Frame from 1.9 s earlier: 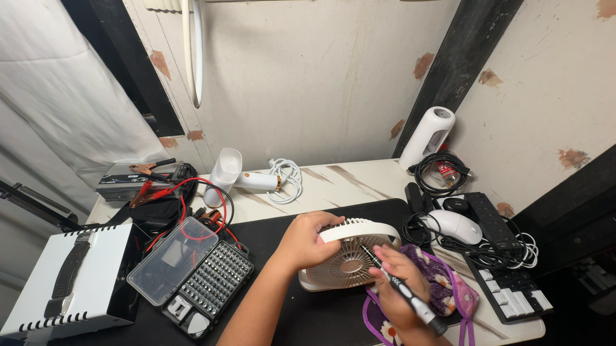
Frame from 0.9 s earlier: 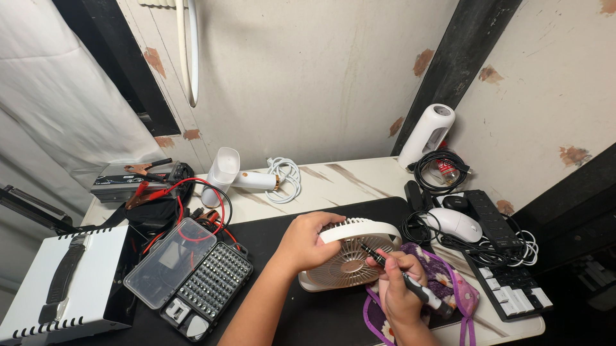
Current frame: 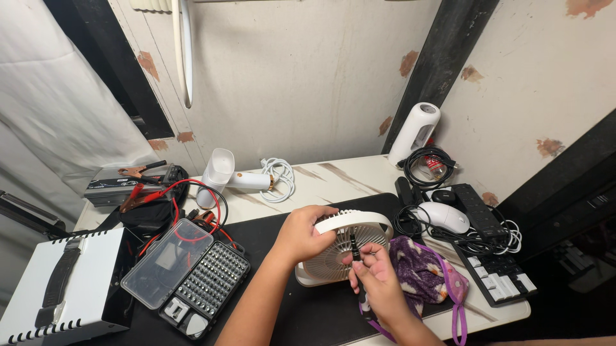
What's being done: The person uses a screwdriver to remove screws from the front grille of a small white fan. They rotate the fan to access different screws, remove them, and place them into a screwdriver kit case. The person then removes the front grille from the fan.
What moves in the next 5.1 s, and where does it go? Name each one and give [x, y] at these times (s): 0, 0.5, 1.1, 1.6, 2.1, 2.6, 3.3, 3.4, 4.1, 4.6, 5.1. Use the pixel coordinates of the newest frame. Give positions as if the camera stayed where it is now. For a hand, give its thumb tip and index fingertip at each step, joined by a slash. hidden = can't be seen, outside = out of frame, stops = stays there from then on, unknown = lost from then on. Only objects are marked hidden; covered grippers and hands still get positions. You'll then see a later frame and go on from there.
black and silver screwdriver: [359, 272] [359, 277] [359, 253] [365, 239] [365, 240] [365, 241] [361, 252] [364, 250] [369, 240] stops
left hand: [330, 232]/[333, 210] [333, 233]/[336, 212] [333, 236]/[336, 214] [343, 241]/[325, 221] [333, 229]/[322, 215] [335, 227]/[322, 215] [333, 229]/[323, 214] [333, 229]/[323, 213] [335, 232]/[327, 214] [337, 233]/[328, 215] [342, 242]/[326, 214]
right hand: [356, 263]/[360, 252] [357, 255]/[358, 249] [355, 254]/[357, 246] [372, 257]/[373, 249] [379, 246]/[369, 235] [369, 250]/[369, 244] [356, 258]/[363, 252] [365, 258]/[371, 253] [371, 250]/[374, 245] [371, 255]/[370, 246] [373, 264]/[368, 239]

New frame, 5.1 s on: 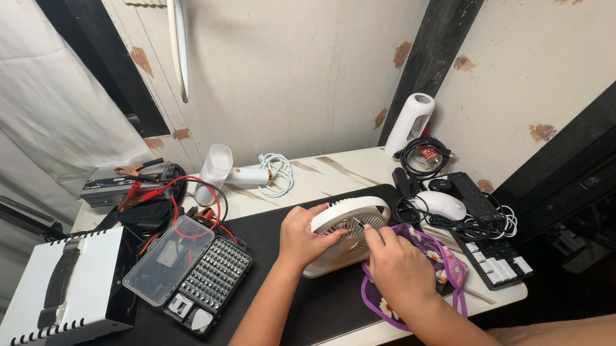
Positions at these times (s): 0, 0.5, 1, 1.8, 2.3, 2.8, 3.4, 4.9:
black and silver screwdriver: [366, 227] [366, 223] [375, 229] [365, 226] [368, 229] [379, 233] [372, 227] [372, 234]
left hand: [344, 231]/[327, 204] [342, 236]/[326, 205] [340, 236]/[325, 204] [341, 228]/[330, 203] [341, 245]/[332, 211] [342, 246]/[333, 210] [342, 245]/[333, 207] [334, 219]/[341, 208]
right hand: [375, 250]/[369, 226] [380, 243]/[372, 225] [378, 246]/[367, 221] [382, 252]/[370, 222] [373, 241]/[372, 231] [385, 249]/[372, 225] [374, 234]/[371, 224] [380, 245]/[374, 229]

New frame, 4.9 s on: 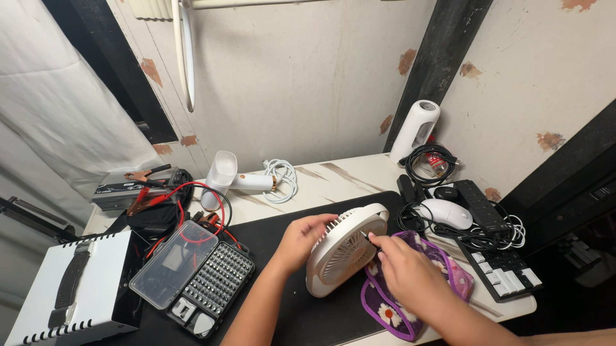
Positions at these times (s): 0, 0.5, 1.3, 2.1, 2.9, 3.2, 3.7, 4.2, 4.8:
small white desk fan: [346, 250] [346, 248] [339, 239] [340, 228] stops
black and silver screwdriver: [371, 240] [352, 249] [420, 247] [392, 203] [394, 195] [386, 205] [395, 209] [399, 202] [404, 198]
left hand: [333, 225]/[341, 214] [339, 254]/[340, 212] [315, 216]/[319, 201] [315, 202]/[309, 187] [315, 201]/[309, 188] [316, 202]/[310, 188] [316, 202]/[308, 189] [316, 202]/[308, 189] [322, 203]/[309, 189]
right hand: [379, 252]/[372, 235] [363, 270]/[353, 251] [395, 243]/[387, 213] [352, 196]/[362, 191] [353, 195]/[361, 187] [345, 198]/[354, 194] [352, 192]/[363, 192] [357, 192]/[367, 191] [362, 191]/[372, 189]

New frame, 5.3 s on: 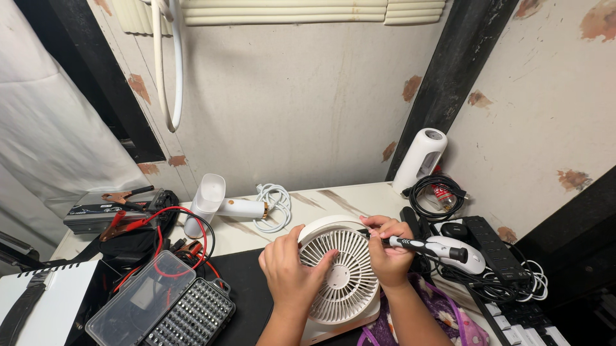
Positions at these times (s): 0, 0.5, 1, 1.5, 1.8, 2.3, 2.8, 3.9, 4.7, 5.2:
small white desk fan: [337, 277] [343, 282] [345, 287] [349, 288] [344, 287] stops
black and silver screwdriver: [418, 246] [432, 269] [435, 290] [443, 304] [442, 311] [446, 313] [444, 320] [446, 340] outside outside
left hand: [335, 254]/[300, 228] [339, 259]/[306, 238] [342, 263]/[308, 239] [344, 267]/[308, 245] [362, 287]/[352, 268] [376, 304]/[352, 245] stops
right hand: [370, 232]/[383, 233] [384, 248]/[396, 248] [392, 261]/[405, 265] [402, 272]/[414, 276] [404, 277]/[417, 282] [405, 281]/[417, 285] [403, 285]/[417, 292] [404, 312]/[416, 314] [391, 330]/[403, 335] [388, 330]/[397, 339]

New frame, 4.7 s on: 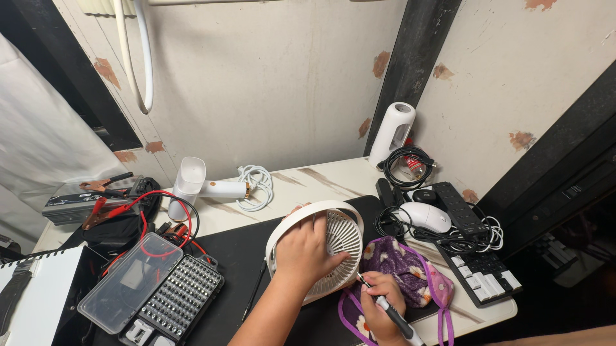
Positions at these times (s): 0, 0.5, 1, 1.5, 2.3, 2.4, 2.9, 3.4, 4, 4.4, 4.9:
small white desk fan: [317, 252] [317, 254] [316, 254] [321, 264] [301, 232] [301, 235] [303, 252] [297, 249] stops
black and silver screwdriver: [390, 309] [379, 313] [375, 319] [393, 320] [359, 254] [357, 248] [354, 256] [363, 240] [340, 245] [341, 249] [334, 257]
left hand: [346, 258]/[320, 206] [347, 259]/[321, 210] [351, 247]/[324, 209] [337, 268]/[328, 237] [306, 227]/[287, 187] [304, 228]/[286, 191] [302, 239]/[292, 217] [300, 284]/[291, 248] [301, 283]/[291, 251] [297, 289]/[294, 254] [296, 283]/[293, 256]
right hand: [363, 286]/[372, 289] [359, 286]/[366, 292] [357, 286]/[364, 292] [361, 291]/[367, 295] [340, 240]/[342, 226] [338, 244]/[340, 229] [341, 252]/[340, 238] [335, 240]/[334, 249] [311, 261]/[316, 256] [315, 267]/[321, 261] [309, 272]/[317, 268]

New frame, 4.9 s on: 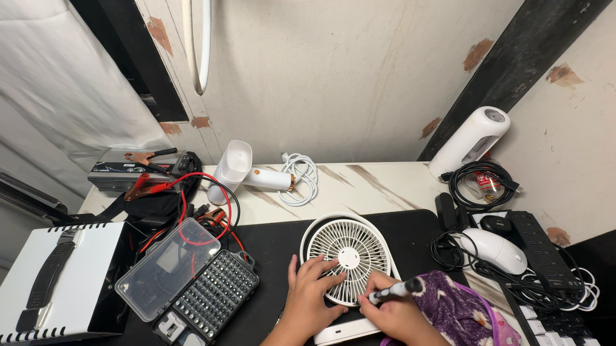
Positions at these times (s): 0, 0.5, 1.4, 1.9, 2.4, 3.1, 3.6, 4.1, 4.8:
black and silver screwdriver: [393, 291] [381, 326] [356, 301] [255, 278] [295, 265] [263, 273] [264, 275] [280, 270] [273, 272]
screwdriver bit case with clear lid: [190, 283] [190, 283] [190, 283] [206, 281] [223, 291] [215, 302] [220, 306] [223, 314] [219, 316]
left hand: [344, 313]/[344, 280] [344, 311]/[343, 278] [268, 306]/[257, 279] [171, 308]/[154, 291] [173, 324]/[168, 304] [201, 340]/[161, 305] [203, 340]/[176, 308] outside outside/[157, 321]
right hand: [360, 301]/[371, 300] [356, 315]/[363, 312] [336, 312]/[333, 306] [250, 285]/[245, 262] [275, 270]/[274, 255] [248, 298]/[259, 276] [251, 304]/[258, 281] [268, 289]/[268, 271] [263, 300]/[265, 277]

